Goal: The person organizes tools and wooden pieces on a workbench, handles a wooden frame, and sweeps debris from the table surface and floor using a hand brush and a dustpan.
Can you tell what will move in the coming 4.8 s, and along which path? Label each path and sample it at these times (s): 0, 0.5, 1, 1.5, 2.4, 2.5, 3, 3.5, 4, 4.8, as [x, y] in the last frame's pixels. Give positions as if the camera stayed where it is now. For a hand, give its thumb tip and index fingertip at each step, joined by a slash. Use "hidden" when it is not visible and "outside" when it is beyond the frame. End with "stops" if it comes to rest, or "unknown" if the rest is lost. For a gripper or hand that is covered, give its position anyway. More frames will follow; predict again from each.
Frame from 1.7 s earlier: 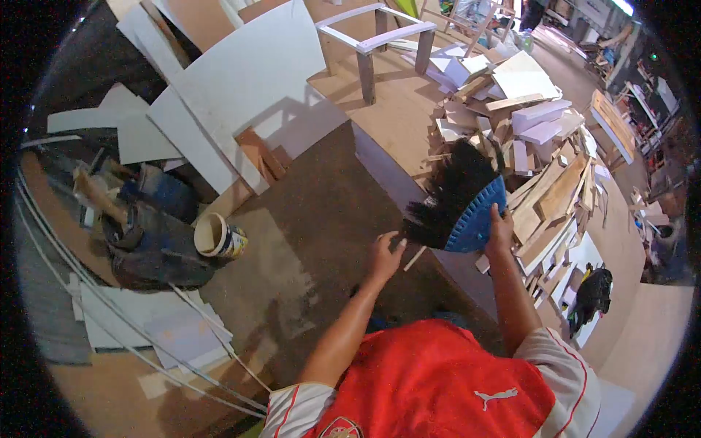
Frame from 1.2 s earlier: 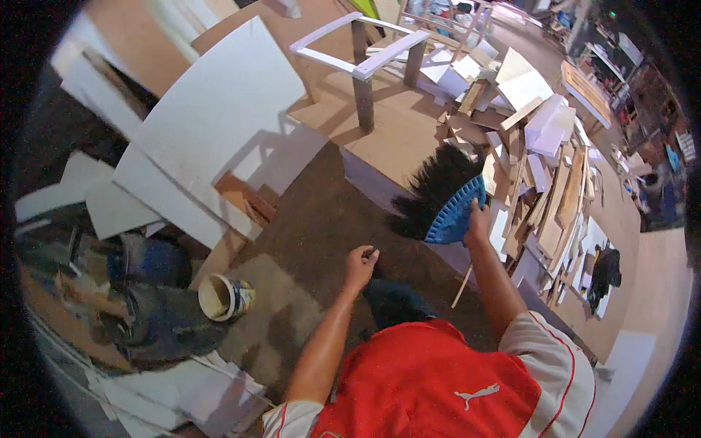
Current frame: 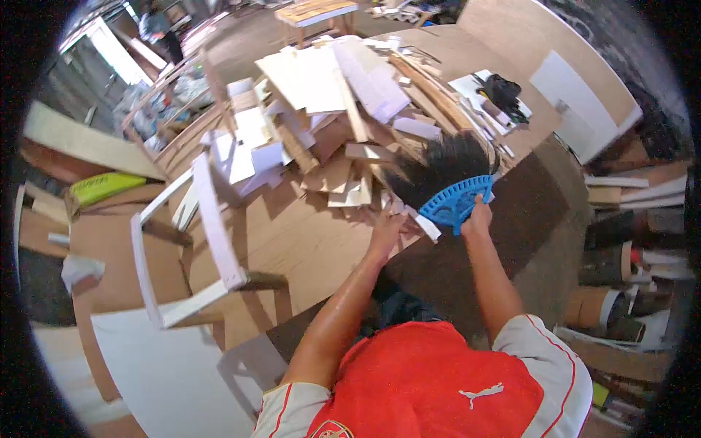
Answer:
blue brush with black bristles: [449, 188] [441, 112] [436, 116] stops
low white-topped wooden frame: [188, 246] [188, 246] [188, 246] [190, 249] [254, 241] [254, 240] [211, 258] [223, 252] [243, 237] [248, 243]
left hand: [406, 211]/[399, 199] [407, 160]/[401, 163] [270, 203]/[270, 198] [140, 281]/[132, 280] [180, 293]/[186, 290] [182, 296]/[186, 292] [165, 300]/[172, 298] [156, 276]/[166, 280] [168, 214]/[178, 206] [125, 140]/[132, 137]
right hand: [479, 193]/[474, 190] [461, 125]/[454, 124] [321, 165]/[320, 163] [195, 236]/[210, 207] [283, 225]/[288, 188] [280, 226]/[286, 187] [168, 305]/[159, 283] [167, 288]/[163, 266] [176, 263]/[184, 248] [126, 164]/[141, 151]

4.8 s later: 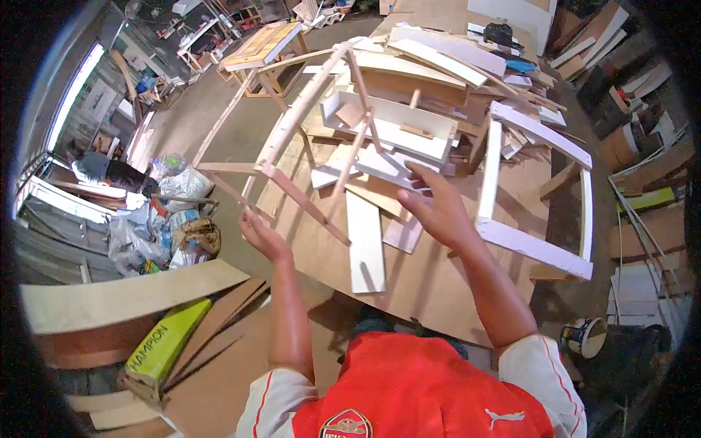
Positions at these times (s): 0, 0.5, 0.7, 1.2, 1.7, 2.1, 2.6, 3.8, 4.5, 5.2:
tall bare wooden frame: [294, 137] [275, 128] [274, 132] [301, 134] [525, 112] [590, 154] [590, 168] [578, 95] [547, 171] [549, 186]
left hand: [246, 214]/[251, 207] [185, 153]/[199, 153] [181, 159]/[201, 160] [154, 172]/[176, 158] outside [532, 53]/[565, 80] [544, 82]/[568, 102] [515, 123]/[515, 116] [495, 156]/[501, 145] [497, 153]/[506, 145]
right hand: [400, 197]/[411, 162] [288, 106]/[295, 108] [282, 108]/[289, 104] [314, 28]/[336, 9] unknown

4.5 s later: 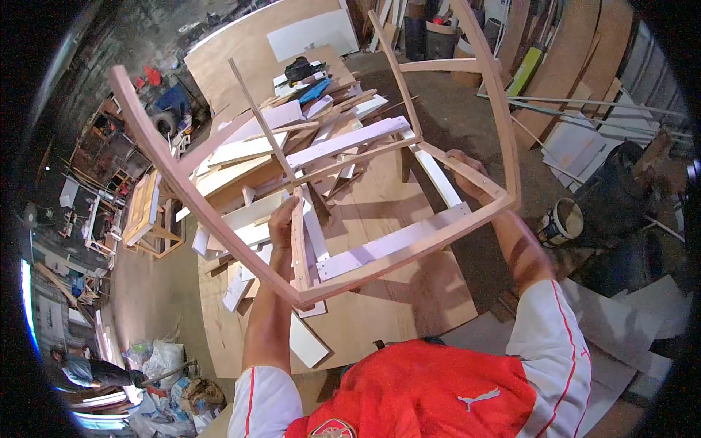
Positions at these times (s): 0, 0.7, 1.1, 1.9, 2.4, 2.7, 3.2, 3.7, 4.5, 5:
tall bare wooden frame: [356, 175] [364, 187] [358, 174] [360, 179] [357, 185] [361, 174] [358, 178] [383, 165] stops
long white board with a hole: [305, 337] [305, 337] [305, 337] [305, 337] [305, 337] [305, 337] [305, 337] [305, 337] [299, 322] [299, 319]
left hand: [297, 210]/[295, 198] [297, 206]/[298, 194] [291, 188]/[289, 176] [300, 193]/[293, 174] [304, 233]/[307, 224] [307, 225]/[312, 219] [311, 251]/[303, 241] [273, 310]/[272, 306] [226, 297]/[233, 301] [227, 293]/[237, 296]
right hand: [450, 163]/[449, 156] [443, 165]/[440, 161] [431, 155]/[425, 148] [434, 153]/[428, 148] [487, 186]/[466, 187] [489, 186]/[461, 190] [474, 223]/[487, 213] [296, 342]/[296, 322] [306, 350]/[299, 323] [326, 343]/[311, 323]

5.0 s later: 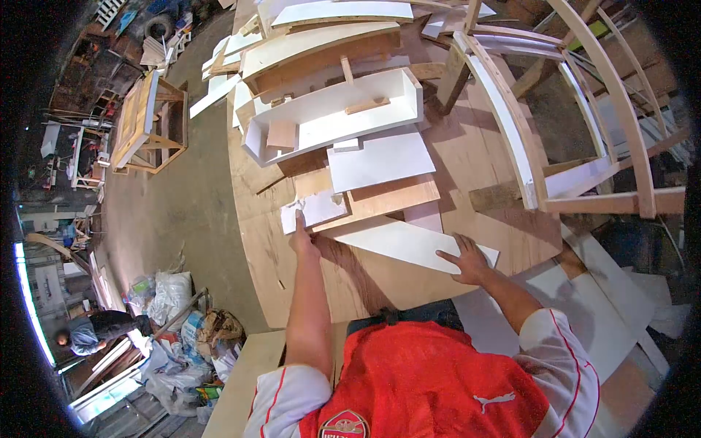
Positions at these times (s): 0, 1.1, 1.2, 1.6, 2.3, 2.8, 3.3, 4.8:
small chipped lilac board: [314, 210] [321, 232] stops
brown plywood board: [383, 199] [365, 219] [372, 220] stops
long white drawer box: [334, 116] [334, 116] [334, 116] [334, 116] [334, 116] [334, 116] [335, 121] [339, 285]
square wooden block: [282, 134] [282, 134] [282, 134] [282, 131] [309, 35] [294, 33] [294, 33] hidden
short narrow wooden strip: [367, 105] [358, 114] [353, 117] [330, 132] [339, 19] [317, 5] [321, 5] hidden
left hand: [297, 212]/[307, 214] [292, 221]/[287, 234] [279, 188]/[275, 195] [276, 140]/[281, 145] [284, 127]/[293, 128] [273, 129]/[272, 130] [268, 147]/[269, 153] [282, 295]/[274, 291]
right hand: [454, 275]/[439, 250] [352, 115]/[358, 103] [350, 115]/[356, 105] [317, 120]/[323, 120] [333, 5]/[336, 8] [313, 12]/[320, 7] [404, 90]/[425, 76] [370, 282]/[391, 254]

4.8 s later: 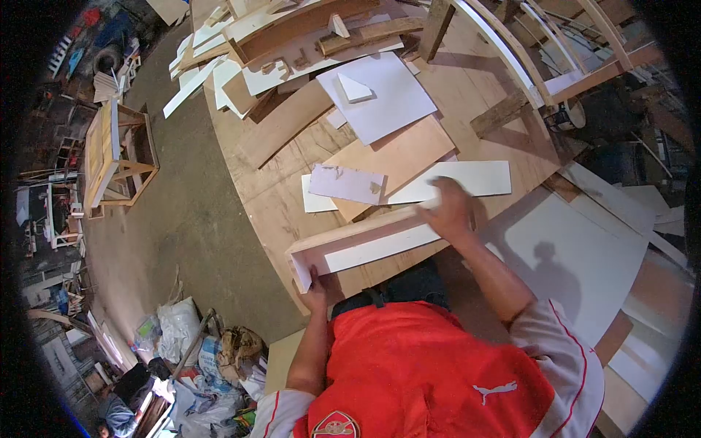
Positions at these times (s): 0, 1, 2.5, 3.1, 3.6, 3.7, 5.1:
long white board with a hole: [422, 184] [422, 184] [422, 184] [400, 185] [385, 172] [373, 185] [383, 220]
small chipped lilac board: [346, 184] [368, 174] [338, 248] [356, 244] [356, 244] [356, 244] hidden
brown plywood board: [392, 164] [408, 183] [383, 251] [375, 249] [373, 248] [372, 247] [385, 261]
left hand: [315, 267]/[303, 268] [309, 271]/[306, 277] [353, 284]/[364, 283] [338, 274]/[349, 270] [336, 269]/[353, 266] [334, 268]/[352, 266] [307, 262]/[298, 256]
right hand: [418, 211]/[432, 176] [388, 185]/[375, 155] [346, 257]/[350, 226] [394, 185]/[398, 161] [389, 165]/[392, 149] [378, 173]/[381, 157] [489, 244]/[491, 233]

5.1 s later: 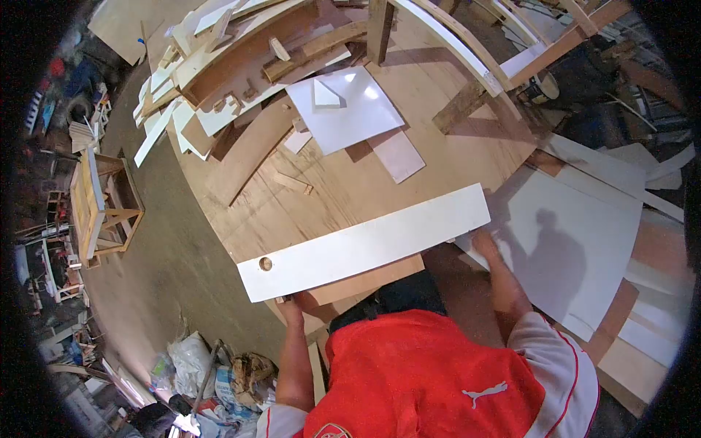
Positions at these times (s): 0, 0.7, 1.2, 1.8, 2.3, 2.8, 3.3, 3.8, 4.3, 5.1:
square white panel: [344, 108] [347, 107] [352, 185] [342, 230] [341, 238] stops
small white triangular offcut: [324, 96] [326, 97] [299, 105] [289, 155] stops
lilac offcut with small wooden block: hidden hidden [343, 99] [343, 99] [343, 93] [305, 103] [294, 126] [291, 194] [325, 240] [340, 229]
long lilac plank: [394, 153] [394, 153] [394, 153] [394, 153] [394, 153] [394, 153] [394, 153] [394, 153] [394, 153] [385, 119]
left hand: [290, 289]/[282, 283] [295, 289]/[285, 285] [281, 272]/[279, 267] [273, 267]/[272, 263] [276, 296]/[273, 296] [310, 278]/[311, 276] [302, 278]/[303, 276] [269, 293]/[266, 287] [332, 261]/[323, 243] [300, 204]/[290, 196]
right hand: [473, 239]/[473, 228] [365, 120]/[371, 116] [404, 174]/[399, 168] [373, 212]/[388, 197] [359, 116]/[372, 92] [329, 113]/[324, 92] [327, 127]/[319, 110] [346, 191]/[330, 173] [365, 260]/[352, 237] [410, 153]/[409, 119]

